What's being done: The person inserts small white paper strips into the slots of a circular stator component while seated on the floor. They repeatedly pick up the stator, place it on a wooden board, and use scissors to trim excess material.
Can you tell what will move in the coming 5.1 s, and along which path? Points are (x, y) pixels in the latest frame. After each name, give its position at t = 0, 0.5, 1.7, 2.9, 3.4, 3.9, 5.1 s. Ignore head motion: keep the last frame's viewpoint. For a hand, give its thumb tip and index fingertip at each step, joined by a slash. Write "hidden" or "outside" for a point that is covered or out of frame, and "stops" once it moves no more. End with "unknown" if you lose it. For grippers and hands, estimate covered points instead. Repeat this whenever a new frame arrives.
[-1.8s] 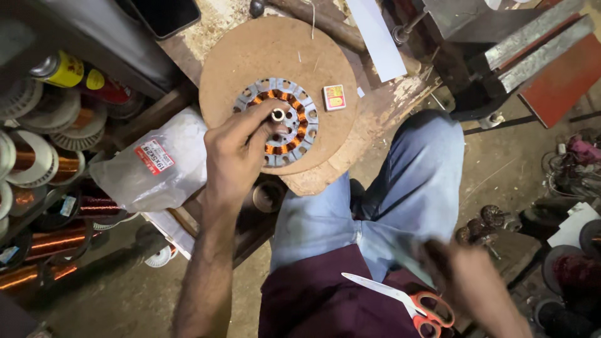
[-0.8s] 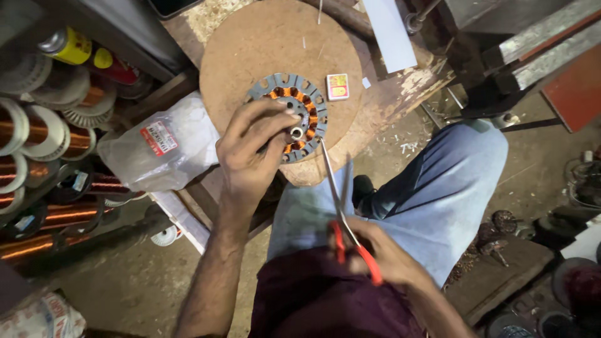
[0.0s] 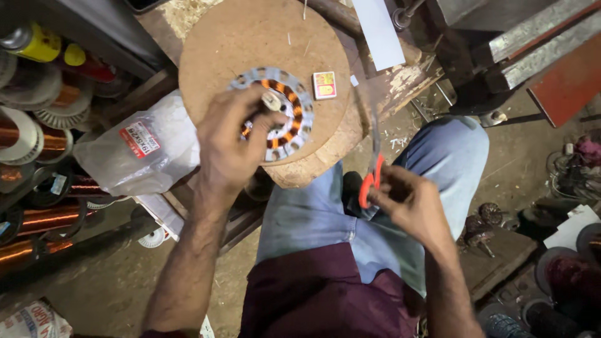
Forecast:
circular stator with copper windings: (269, 115) (269, 114) (285, 109) (279, 92) (279, 92) (277, 93) (293, 123)
red-handled scissors: (375, 160) (387, 96) (379, 86) stops
red and yellow matchbox: (324, 84) (324, 84) (319, 59) hidden hidden hidden (278, 72)
left hand: (270, 113)/(264, 92) (270, 113)/(266, 91) (252, 108)/(243, 105) (279, 197)/(263, 183) (266, 176)/(247, 162) (248, 60)/(260, 29) (277, 151)/(286, 104)
right hand: (373, 192)/(378, 171) (394, 131)/(403, 103) (330, 84)/(336, 47) unknown

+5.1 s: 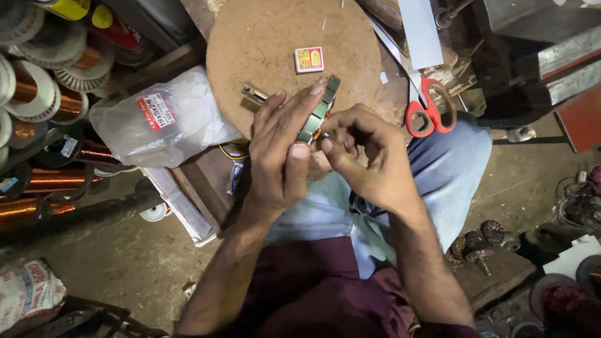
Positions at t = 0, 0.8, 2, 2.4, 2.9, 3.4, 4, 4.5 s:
circular stator with copper windings: (317, 113) (308, 109) (281, 94) (283, 94) (333, 107) (328, 107) stops
left hand: (300, 139)/(314, 92) (287, 136)/(299, 85) (244, 92)/(264, 57) (249, 96)/(263, 57) (320, 138)/(324, 86) (322, 137)/(320, 84) stops
right hand: (327, 151)/(327, 136) (312, 143)/(341, 112) (283, 111)/(303, 81) (289, 109)/(304, 81) (346, 138)/(385, 114) (339, 130)/(341, 120) (338, 137)/(353, 128) (344, 137)/(351, 128)

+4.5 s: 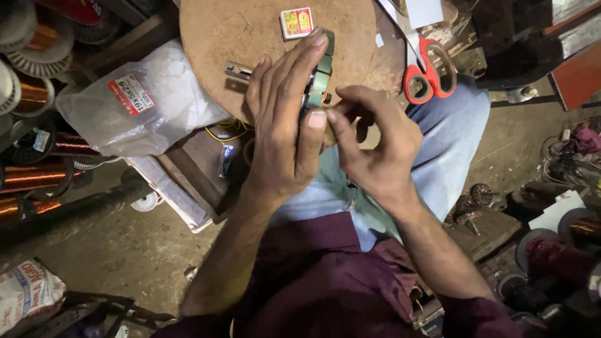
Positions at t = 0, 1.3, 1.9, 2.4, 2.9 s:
circular stator with copper windings: (319, 77) (302, 73) (301, 69) (283, 67) (271, 68)
left hand: (314, 112)/(310, 54) (298, 107)/(299, 51) (294, 101)/(299, 46) (270, 92)/(276, 40) (250, 58)/(242, 16)
right hand: (340, 110)/(346, 100) (315, 104)/(321, 88) (324, 109)/(333, 93) (300, 113)/(297, 90) (360, 55)/(364, 27)

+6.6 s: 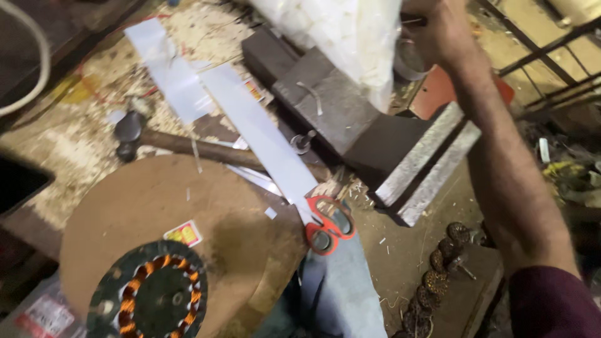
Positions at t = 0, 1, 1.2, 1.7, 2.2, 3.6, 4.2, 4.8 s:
red-handled scissors: (305, 207) (305, 207) (305, 207) (305, 207) (305, 207) (305, 207) (299, 208) (339, 305)
small white paper strip: hidden hidden hidden hidden hidden (275, 198) (285, 292) (284, 305)
bunch of small white paper pieces: hidden hidden (411, 16) (419, 23) hidden (214, 226) stops
left hand: (341, 329)/outside outside outside outside (360, 335)/outside outside (285, 306)/(281, 284) (280, 318)/(278, 292)

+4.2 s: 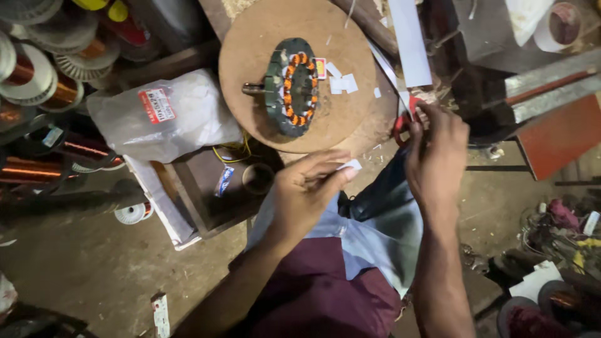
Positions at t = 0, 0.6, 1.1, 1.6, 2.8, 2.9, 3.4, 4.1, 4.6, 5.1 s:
red-handled scissors: (404, 98) (380, 204) (358, 207) (399, 133) (329, 61) stops
small white paper strip: (351, 166) (355, 166) (360, 163) (349, 176) (311, 141) (325, 102) (310, 97) (311, 94) (312, 91) hidden
left hand: (348, 175)/(349, 160) (350, 172)/(352, 158) (356, 172)/(358, 154) (345, 181)/(348, 164) (289, 157)/(283, 137) (297, 141)/(281, 111) (312, 138)/(294, 93) (315, 138)/(296, 92) (314, 137)/(295, 91) (308, 134)/(289, 90)
right hand: (415, 126)/(422, 111) (352, 235)/(361, 216) (334, 246)/(347, 232) (399, 167)/(412, 150) (322, 151)/(322, 133) (331, 114)/(336, 97) (318, 96)/(316, 83) (313, 97)/(317, 81) (328, 95)/(331, 74) (318, 101)/(314, 84)

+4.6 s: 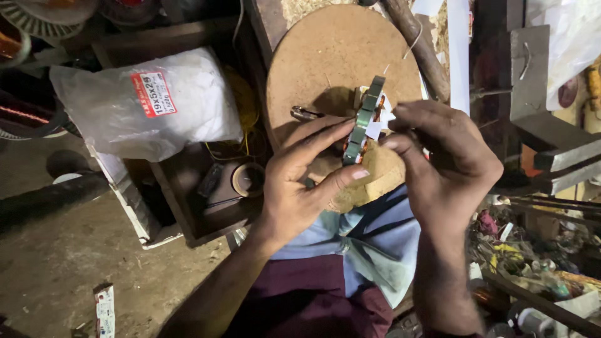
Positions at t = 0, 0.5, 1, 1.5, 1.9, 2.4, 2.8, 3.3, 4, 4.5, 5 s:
red-handled scissors: (426, 105) (426, 105) (426, 105) (426, 105) (426, 105) (426, 105) (427, 142) (370, 232) (397, 192) (426, 148) (426, 148)
small white paper strip: (398, 118) (398, 118) (398, 118) (392, 117) (402, 121) (391, 200) (379, 203) (406, 204) (379, 202) (373, 219) (351, 227)
left hand: (360, 174)/(351, 123) (353, 168)/(341, 119) (344, 161)/(329, 109) (354, 201)/(335, 182) (376, 211)/(368, 198) (373, 198)/(372, 176) (362, 202)/(363, 188) (379, 201)/(380, 183) (369, 199)/(374, 182) (355, 222)/(359, 207) (335, 224)/(333, 217)
right hand: (390, 137)/(404, 119) (371, 136)/(378, 123) (398, 129)/(402, 103) (383, 124)/(389, 103) (394, 122)/(407, 114) (382, 196)/(388, 187) (417, 172)/(432, 156) (339, 278)/(345, 240) (377, 218)/(378, 202) (368, 220)/(372, 201) (347, 238)/(351, 219)

